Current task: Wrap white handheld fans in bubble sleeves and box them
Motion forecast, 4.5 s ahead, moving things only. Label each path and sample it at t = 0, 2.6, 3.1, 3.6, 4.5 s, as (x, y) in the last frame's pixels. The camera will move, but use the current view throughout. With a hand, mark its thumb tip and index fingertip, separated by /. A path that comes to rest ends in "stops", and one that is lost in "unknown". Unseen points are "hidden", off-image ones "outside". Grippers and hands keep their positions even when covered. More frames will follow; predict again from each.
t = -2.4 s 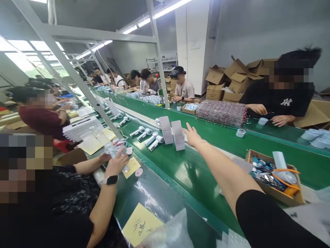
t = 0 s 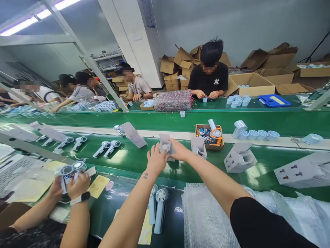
bubble-wrapped handheld fan: (166, 147) (185, 150) stops
bubble-wrapped handheld fan: hidden hidden (133, 149) (147, 152) hidden
white product box: (166, 147) (192, 145) stops
white product box: (134, 135) (127, 157) (152, 155) (152, 151) hidden
right hand: (172, 155)/(168, 142) (137, 157)/(129, 148) (156, 164)/(156, 152) (158, 162)/(155, 154) unknown

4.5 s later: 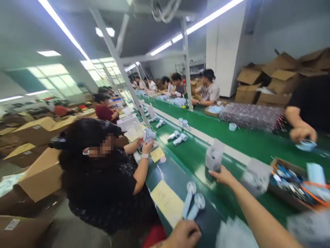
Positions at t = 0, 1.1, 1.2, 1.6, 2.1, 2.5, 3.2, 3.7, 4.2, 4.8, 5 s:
white handheld fan: (195, 207) outside outside hidden hidden hidden hidden hidden outside outside outside
white handheld fan: (189, 198) (189, 198) (189, 198) (189, 198) (189, 198) (189, 198) (189, 198) (189, 198) (193, 192) outside outside
left hand: (198, 235)/(200, 239) outside outside outside outside unknown

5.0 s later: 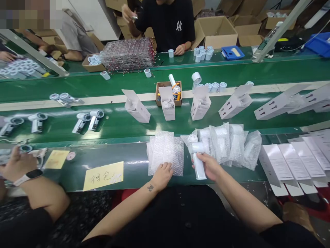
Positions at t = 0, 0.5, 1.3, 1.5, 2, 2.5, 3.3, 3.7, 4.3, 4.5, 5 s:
white handheld fan: (197, 160) (197, 178) (201, 178) (208, 177) (206, 177) (226, 184) (191, 150) stops
white handheld fan: hidden hidden (142, 160) (142, 160) (142, 160) (142, 160) (150, 156) (202, 162) (207, 180) (217, 183) (210, 189)
bubble sleeve: (170, 155) (182, 155) (196, 148) (192, 159) (195, 156) (233, 188) (190, 149) stops
bubble sleeve: hidden hidden hidden hidden hidden (171, 152) (171, 152) (176, 153) (173, 151) (172, 143) (193, 167)
left hand: (171, 175)/(173, 174) (182, 162)/(182, 164) (191, 169)/(196, 167) (193, 173)/(198, 171) (199, 172)/(200, 172) (217, 180)/(224, 182) (155, 157)/(152, 167) (173, 170)/(176, 170) (186, 159)/(187, 161) (183, 155)/(186, 156) (187, 165)/(190, 166)
right hand: (195, 154)/(195, 153) (194, 174)/(189, 165) (200, 163)/(203, 164) (206, 166)/(203, 168) (205, 163)/(207, 166) (237, 162)/(227, 169) (188, 151)/(189, 148) (200, 157)/(200, 153) (199, 173)/(198, 168) (211, 179)/(203, 159) (201, 181)/(197, 170)

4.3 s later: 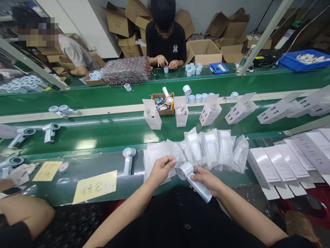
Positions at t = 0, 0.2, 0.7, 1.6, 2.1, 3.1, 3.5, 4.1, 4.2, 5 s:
white handheld fan: (194, 181) (201, 182) (194, 186) (192, 183) (194, 184) (176, 164) (177, 153) stops
white handheld fan: (128, 160) (128, 160) (128, 160) (128, 160) (128, 160) (124, 160) (149, 164) (182, 178) (183, 180) (180, 181)
bubble sleeve: (164, 156) (163, 148) (180, 167) (181, 167) (177, 162) (176, 167) (177, 154) stops
left hand: (177, 163)/(178, 165) (174, 159)/(177, 160) (177, 168)/(180, 169) (171, 166)/(172, 168) (182, 176)/(184, 179) (129, 161)/(126, 164) (148, 166)/(152, 174) (154, 183)/(155, 184) (155, 179)/(156, 180) (166, 175)/(169, 178)
right hand: (188, 176)/(189, 172) (199, 181)/(193, 163) (190, 183)/(188, 173) (188, 175)/(189, 164) (191, 171)/(194, 170) (177, 166)/(180, 158) (167, 161)/(166, 161) (182, 170)/(183, 171) (182, 172)/(183, 173) (173, 170)/(175, 164)

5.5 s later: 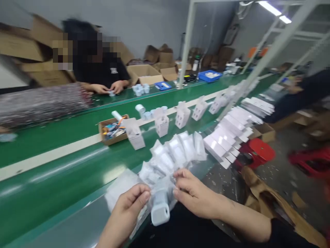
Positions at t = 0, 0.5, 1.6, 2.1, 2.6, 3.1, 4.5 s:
white handheld fan: (148, 175) (148, 175) (148, 175) (148, 175) (148, 175) (148, 175) (211, 131)
white handheld fan: (160, 204) (202, 161) (227, 132) (223, 141) hidden hidden hidden
bubble sleeve: (148, 175) (148, 175) (148, 175) (148, 175) (148, 175) (148, 175) (210, 131)
bubble sleeve: (161, 191) (199, 163) (222, 133) (221, 142) hidden hidden hidden
white product box: (214, 149) (214, 149) (213, 145) (219, 149) (217, 139) (134, 134) (146, 127)
white product box: (220, 141) (220, 141) (220, 141) (220, 141) (225, 143) hidden (213, 141)
left hand: (153, 191)/(152, 196) (195, 172)/(191, 162) (217, 135)/(216, 135) (217, 150)/(218, 147) (217, 152)/(219, 149) (139, 140)/(136, 139) (213, 125)/(206, 123)
right hand: (177, 191)/(183, 198) (212, 158)/(208, 161) (216, 150)/(217, 144) (229, 148)/(230, 145) (222, 147)/(221, 150) unknown

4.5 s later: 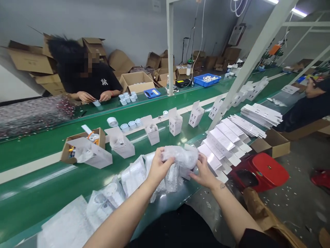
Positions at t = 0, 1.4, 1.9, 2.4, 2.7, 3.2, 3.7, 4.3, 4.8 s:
white handheld fan: (101, 205) (101, 205) (101, 205) (90, 221) (77, 220) (180, 157) (194, 156) hidden hidden
bubble sleeve: (101, 207) (101, 207) (101, 207) (91, 223) (77, 220) (180, 157) (194, 156) hidden hidden
white product box: (188, 167) (173, 161) (61, 167) (80, 161) stops
white product box: (210, 158) (208, 163) (201, 166) (193, 160) (188, 156) (187, 164) (191, 158) (188, 151) (42, 181)
white product box: (217, 149) (217, 149) (217, 149) (217, 149) (217, 149) (217, 149) (217, 149) (206, 157) (203, 161)
left hand: (171, 157)/(165, 152) (163, 171)/(167, 172) (67, 173)/(72, 173) (109, 226)/(119, 221) (90, 224)/(107, 211) (176, 161)/(172, 155) (191, 169)/(191, 161) (188, 163)/(190, 163) (46, 191)/(49, 190)
right hand: (190, 174)/(190, 160) (209, 170)/(209, 173) (201, 171)/(205, 171) unknown

